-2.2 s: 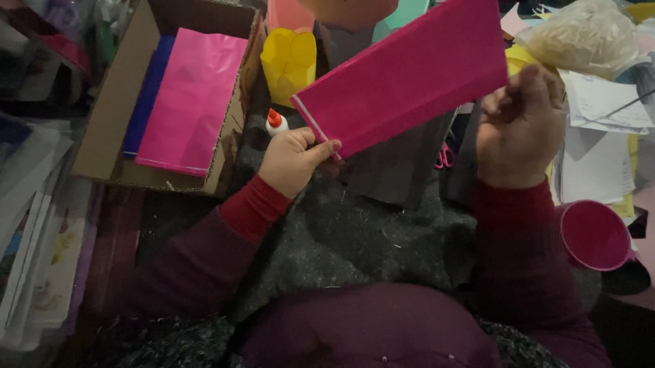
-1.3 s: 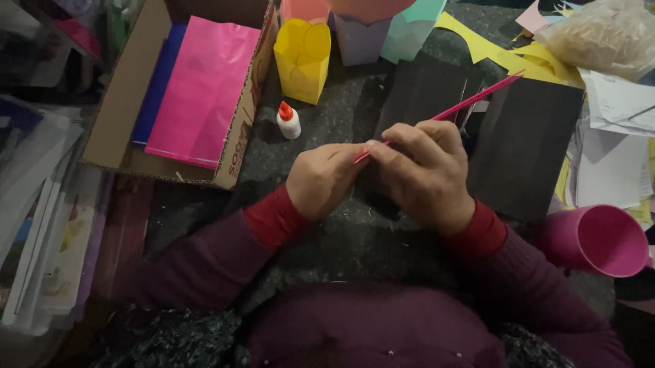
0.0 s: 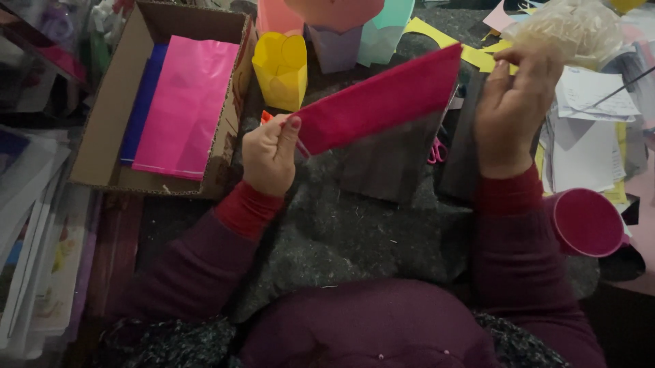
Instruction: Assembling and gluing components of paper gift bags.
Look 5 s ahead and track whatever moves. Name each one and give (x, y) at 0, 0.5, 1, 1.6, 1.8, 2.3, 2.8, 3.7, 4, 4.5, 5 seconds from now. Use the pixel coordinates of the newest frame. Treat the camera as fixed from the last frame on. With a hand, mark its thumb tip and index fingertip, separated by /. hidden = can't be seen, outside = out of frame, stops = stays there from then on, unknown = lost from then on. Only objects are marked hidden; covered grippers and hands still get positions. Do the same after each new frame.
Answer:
pink paper gift bag: (377, 102) (386, 110) (380, 71) (399, 88) (397, 89) (404, 84) (361, 95) (306, 83) (304, 82) (313, 79) (327, 66)
left hand: (298, 121)/(305, 124) (324, 145)/(323, 135) (307, 120)/(312, 120) (338, 143)/(332, 126) (342, 144)/(335, 129) (330, 138)/(326, 127) (352, 168)/(350, 156) (325, 134)/(315, 117) (271, 105)/(265, 91) (224, 83)/(226, 76) (224, 82)/(237, 77)
right hand: (505, 63)/(501, 59) (451, 76)/(448, 82) (385, 131)/(383, 96) (473, 75)/(452, 73) (495, 62)/(481, 56) (373, 132)/(381, 126) (377, 139)/(382, 142) (354, 167)/(359, 149) (358, 164)/(359, 153) (380, 149)/(377, 141) (401, 121)/(403, 123)

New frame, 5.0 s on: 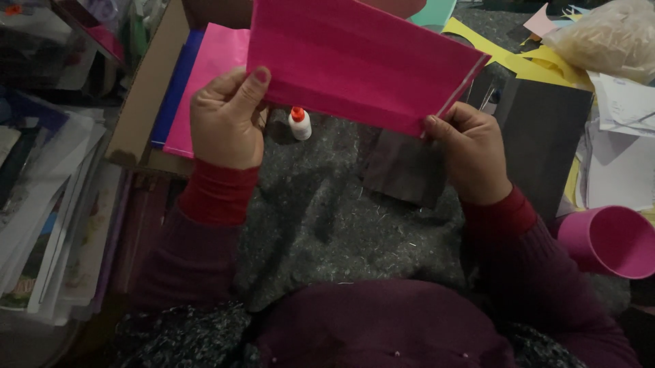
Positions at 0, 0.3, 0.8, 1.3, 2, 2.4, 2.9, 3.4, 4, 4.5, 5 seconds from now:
pink paper gift bag: (358, 63) (353, 64) (260, 36) hidden (150, 72) (202, 80) (202, 75) (233, 107) stops
black paper gift bag: (409, 164) (409, 164) (409, 164) (409, 164) (409, 164) (409, 164) (409, 164) (409, 164) (409, 164) (428, 136) (436, 131)
left hand: (259, 74)/(270, 70) (251, 78)/(252, 79) (260, 78)/(262, 100) outside (162, 56)/(159, 56) (159, 122)/(154, 122) (160, 78)/(151, 76) (209, 69)/(186, 28) (391, 205)/(398, 155) (394, 212)/(400, 148) (334, 166)/(377, 132)
right hand: (428, 123)/(430, 126) (420, 127)/(420, 131) (419, 127)/(419, 142) (426, 122)/(423, 130) (423, 126)/(419, 131) (424, 125)/(423, 131) (426, 121)/(422, 127) (441, 115)/(439, 120) (447, 120)/(460, 101) (445, 117)/(458, 100) (449, 154)/(458, 173)

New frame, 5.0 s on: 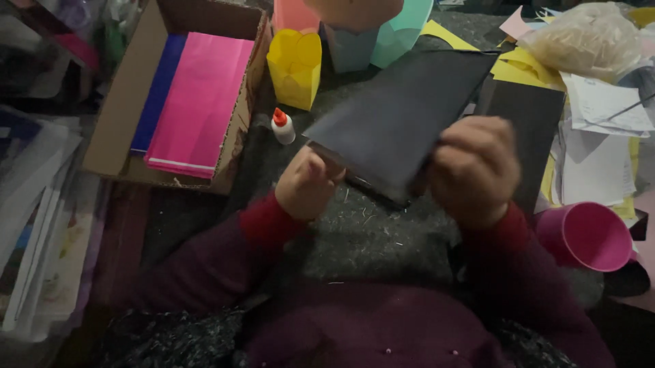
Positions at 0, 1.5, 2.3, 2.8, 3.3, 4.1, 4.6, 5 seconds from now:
black paper gift bag: (404, 118) (391, 93) (349, 60) (439, 63) (427, 64) (392, 67) (385, 69) (363, 77)
left hand: (314, 159)/(358, 124) (328, 117)/(326, 105) (355, 134)/(347, 111) (367, 149)/(360, 133) (345, 127)/(354, 136) (341, 140)/(358, 131) (347, 150)/(359, 133) (344, 129)/(355, 125)
right hand: (429, 145)/(438, 163) (466, 84)/(465, 86) (404, 122)/(412, 114) (378, 146)/(382, 140) (380, 145)/(381, 145) (393, 136)/(391, 139) (411, 129)/(396, 121) (410, 134)/(395, 122)

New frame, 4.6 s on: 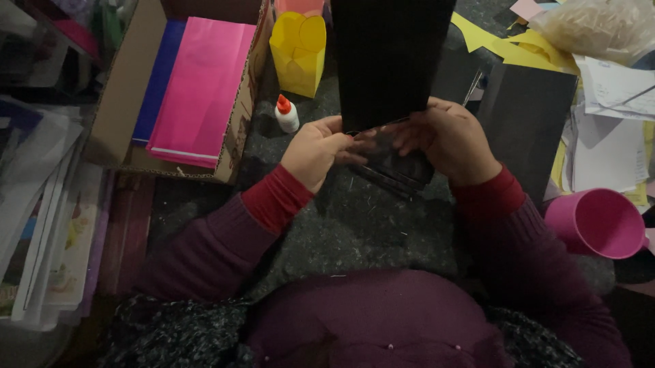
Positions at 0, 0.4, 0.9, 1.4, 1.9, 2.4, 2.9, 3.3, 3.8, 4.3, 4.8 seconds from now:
black paper gift bag: (391, 51) (368, 60) (372, 61) (403, 62) (400, 53) (395, 50) (396, 69) (400, 76) (403, 78) (394, 80) (395, 80)
white glue bottle with orange cap: (286, 114) (286, 114) (286, 114) (286, 114) (288, 116) (296, 87) (409, 126) (407, 142) (398, 145) stops
left hand: (351, 139)/(363, 121) (347, 117)/(360, 113) (352, 121)/(365, 115) (373, 141)/(387, 125) (366, 150)/(382, 132) (362, 160)/(380, 148) (365, 139)/(383, 125) (366, 138)/(382, 124) (371, 132)/(375, 136) (365, 138)/(380, 131) (365, 135)/(380, 121)
right hand: (417, 116)/(401, 108) (416, 121)/(401, 109) (416, 129)/(401, 103) (387, 136)/(377, 118) (291, 134)/(292, 110) (292, 105)/(297, 75) (407, 154)/(416, 110) (407, 156)/(415, 136) (389, 152)/(407, 135) (383, 151)/(405, 133) (384, 154)/(408, 134)

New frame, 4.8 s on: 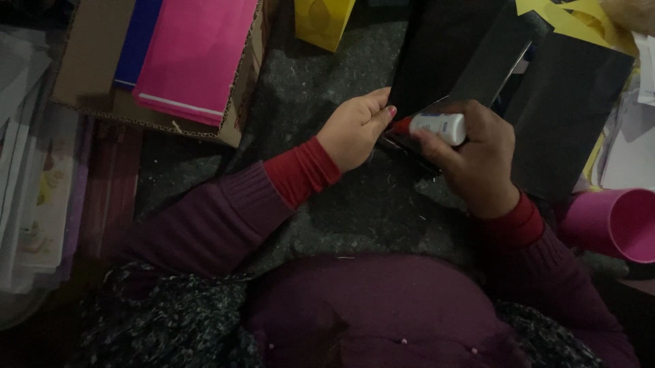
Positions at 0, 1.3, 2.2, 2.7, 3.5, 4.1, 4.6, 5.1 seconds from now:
black paper gift bag: (442, 43) (444, 41) (441, 46) (475, 46) (470, 45) (469, 49) (501, 50) (503, 47)
white glue bottle with orange cap: (432, 128) (440, 128) (455, 118) (444, 122) (454, 118) (468, 115) (486, 108) (463, 115)
left hand: (394, 108)/(413, 92) (393, 110)/(410, 101) (389, 118)/(407, 100) (396, 122)/(409, 104) (392, 120)/(407, 104) (395, 125)/(410, 109) stops
right hand: (414, 132)/(443, 111) (417, 134)/(447, 115) (450, 123)/(459, 112) (427, 122)/(447, 117) (438, 114)/(464, 119) (454, 111)/(471, 116) (480, 116)/(478, 101) (451, 118)/(465, 114)

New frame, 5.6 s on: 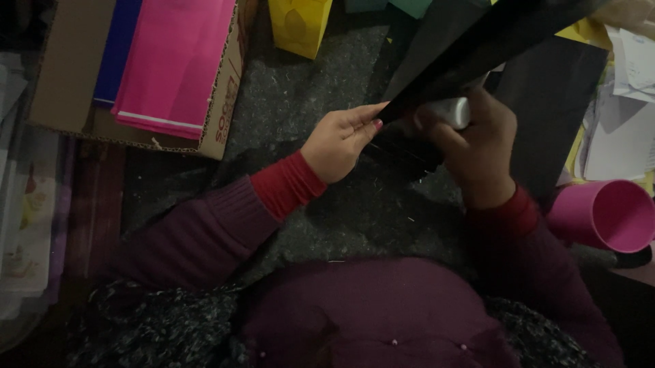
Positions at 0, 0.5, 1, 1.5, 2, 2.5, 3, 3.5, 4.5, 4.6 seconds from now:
black paper gift bag: (481, 41) (470, 42) (446, 38) (397, 34) (377, 34) (384, 38) (383, 38) (390, 47) (341, 89) (341, 89)
white glue bottle with orange cap: (440, 113) (426, 118) (474, 99) (523, 75) (462, 108) (464, 109) (457, 116) (502, 102) (443, 85) (443, 81)
left hand: (381, 123)/(393, 102) (379, 124)/(394, 103) (373, 119)/(392, 101) (361, 103)/(380, 90) (361, 101)/(367, 99) (392, 150)/(390, 121) (383, 122)/(386, 119) (348, 134)/(358, 137) (331, 216)/(340, 199) (326, 213)/(335, 190)
right hand: (421, 111)/(443, 113) (408, 111)/(423, 124) (471, 102)/(475, 97) (521, 99)/(529, 48) (421, 110)/(451, 91) (431, 107)/(461, 85) (424, 113)/(447, 95) (462, 98)/(494, 81) (415, 94)/(441, 53) (418, 93)/(455, 43)

